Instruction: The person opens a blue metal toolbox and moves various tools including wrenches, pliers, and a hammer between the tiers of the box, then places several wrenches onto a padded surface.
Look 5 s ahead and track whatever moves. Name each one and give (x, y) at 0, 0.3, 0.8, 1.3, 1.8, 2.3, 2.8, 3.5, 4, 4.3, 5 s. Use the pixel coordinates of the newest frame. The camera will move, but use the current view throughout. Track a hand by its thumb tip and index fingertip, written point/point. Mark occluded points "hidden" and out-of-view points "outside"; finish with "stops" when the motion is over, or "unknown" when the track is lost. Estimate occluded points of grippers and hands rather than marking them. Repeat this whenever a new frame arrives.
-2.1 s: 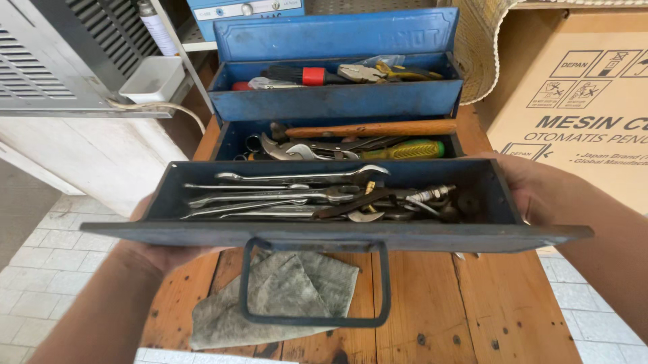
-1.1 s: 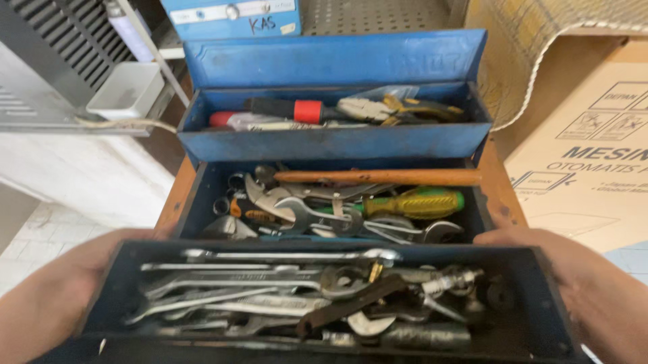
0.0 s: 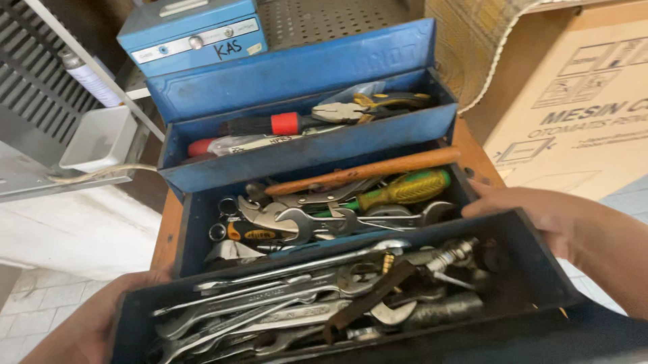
blue metal cantilever toolbox: (324, 207) (320, 216) (318, 228) (317, 222) stops
left hand: (164, 329)/(176, 283) (164, 247)/(189, 262) (152, 304)/(167, 280) (137, 311)/(138, 303) (154, 347)/(141, 351) (174, 323)/(143, 323) (202, 327)/(176, 302) (197, 336)/(132, 335) (203, 345)/(125, 326) (127, 316)/(112, 302) (389, 192)/(367, 157)
right hand: (466, 204)/(454, 208) (455, 202)/(448, 221) (481, 227)/(455, 222) (478, 226)/(454, 230) (467, 205)/(443, 208) (492, 250)/(483, 240) (496, 297)/(486, 250) (489, 282)/(563, 286) (498, 300)/(574, 287) (538, 239)/(552, 201) (465, 133)/(446, 102)

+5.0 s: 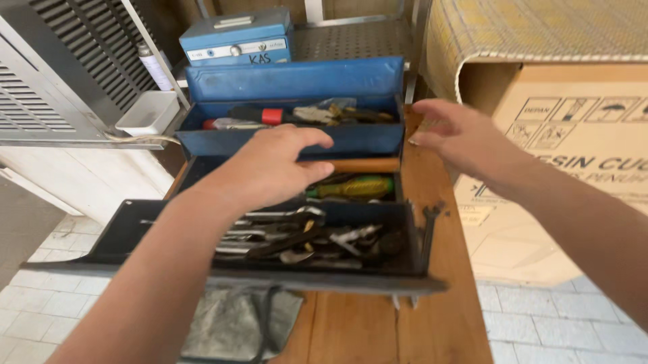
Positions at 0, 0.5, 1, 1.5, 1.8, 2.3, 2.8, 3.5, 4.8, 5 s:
blue metal cantilever toolbox: (283, 184) (283, 184) (283, 184) (283, 184) (287, 197) (289, 195) (291, 197) (290, 199) (257, 180) (257, 180)
left hand: (330, 168)/(325, 141) (421, 130)/(413, 98) (251, 146)/(260, 122) (192, 171)/(169, 140) (206, 177)/(212, 164) (198, 178)/(210, 156) (191, 184)/(205, 156) (201, 164)/(213, 147) (192, 177)/(194, 159) (208, 193)/(210, 168)
right hand: (412, 138)/(408, 113) (447, 103)/(434, 102) (373, 164)/(387, 146) (373, 153)/(382, 168) (373, 155)/(390, 155) (382, 144)/(395, 144) (370, 140)/(376, 142) (378, 136)/(390, 135) (293, 215)/(298, 175) (281, 253)/(273, 189)

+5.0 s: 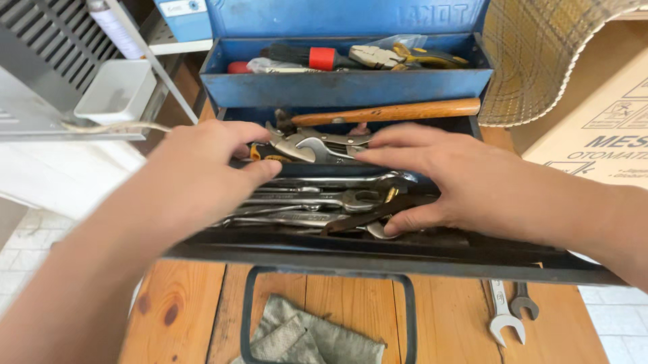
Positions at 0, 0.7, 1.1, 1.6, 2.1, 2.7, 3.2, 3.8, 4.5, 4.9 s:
bunch of steel wrenches: (299, 202) (299, 202) (299, 202) (320, 205) (325, 211) (327, 208) (327, 197) (315, 168) (313, 139) (336, 129)
dark flat bent metal bar: (370, 214) (370, 214) hidden hidden hidden hidden hidden hidden hidden (377, 104)
small brass fitting: (391, 195) hidden hidden hidden hidden hidden hidden hidden (421, 198) (440, 188)
left hand: (275, 167)/(266, 137) (321, 227)/(300, 188) (306, 234)/(298, 192) (297, 237)/(299, 195) (312, 242)/(309, 208) (312, 234)/(310, 203) (317, 221)/(322, 192) (320, 199)/(323, 165) (309, 178)/(326, 145) (324, 163)/(338, 110)
right hand: (380, 236)/(356, 160) (362, 258)/(346, 192) (343, 244)/(369, 211) (360, 244)/(382, 204) (361, 242)/(367, 208) (366, 239)/(367, 213) (364, 228)/(371, 207) (353, 201)/(341, 169) (335, 174)/(351, 182) (344, 148)/(374, 170)

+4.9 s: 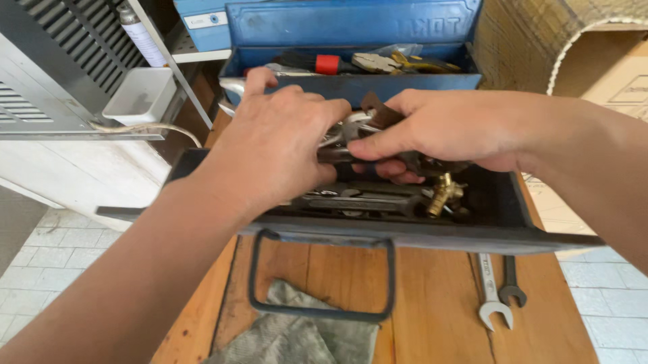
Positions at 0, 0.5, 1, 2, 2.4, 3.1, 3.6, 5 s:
bunch of steel wrenches: (339, 136) (387, 92) (346, 99) (340, 136) (345, 114) (445, 36) outside outside
dark flat bent metal bar: (380, 111) (501, 121) (429, 135) (432, 163) (435, 153) (515, 93) (532, 31) (396, 22)
small brass fitting: (443, 194) (506, 167) hidden hidden hidden hidden hidden hidden
left hand: (327, 170)/(340, 117) (333, 120)/(338, 34) (312, 131)/(224, 50) (268, 102)/(281, 102) (296, 75)/(299, 73) outside/(397, 8) outside outside
right hand: (347, 155)/(377, 176) (431, 99)/(433, 116) (388, 106)/(386, 134) (380, 143)/(379, 164) (391, 77)/(362, 100) (462, 13)/(455, 35) outside outside

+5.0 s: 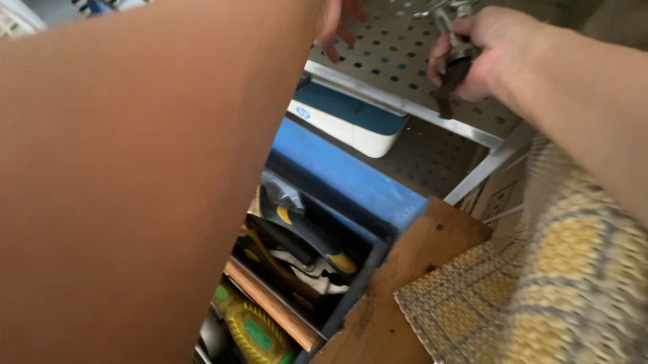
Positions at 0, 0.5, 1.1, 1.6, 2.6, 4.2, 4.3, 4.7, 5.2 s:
bunch of steel wrenches: (453, 35) (424, 76) (412, 62) (406, 60) (410, 42) hidden hidden hidden hidden
dark flat bent metal bar: (449, 89) (422, 121) (391, 113) (379, 133) hidden hidden (249, 287) stops
left hand: (376, 10)/(377, 9) (386, 72)/(414, 57) (393, 103)/(400, 105) (371, 106)/(368, 103) (385, 31)/(397, 28) outside outside outside outside
right hand: (459, 24)/(450, 33) (432, 71)/(421, 77) (413, 67)/(398, 73) (414, 63)/(405, 63) (411, 60)/(405, 51) unknown

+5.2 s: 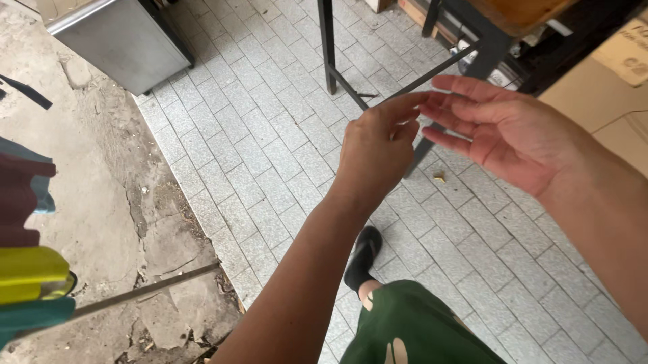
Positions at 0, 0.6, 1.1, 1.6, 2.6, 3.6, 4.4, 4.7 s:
dark flat bent metal bar: (369, 95) (369, 95) (369, 95) (369, 95) hidden (368, 113) (354, 137) (350, 158)
left hand: (407, 125)/(426, 93) (314, 50)/(325, 40) (320, 50)/(328, 45) (342, 88)/(348, 83) (359, 123)/(367, 111) (365, 126)/(368, 115) (345, 137)/(350, 131) (345, 158)/(350, 156)
right hand: (458, 103)/(435, 84) (354, 51)/(350, 49) (367, 50)/(363, 51) (375, 83)/(373, 81) (392, 130)/(395, 126) (361, 104)/(362, 108) (365, 104)/(366, 101) (367, 108)/(366, 101)

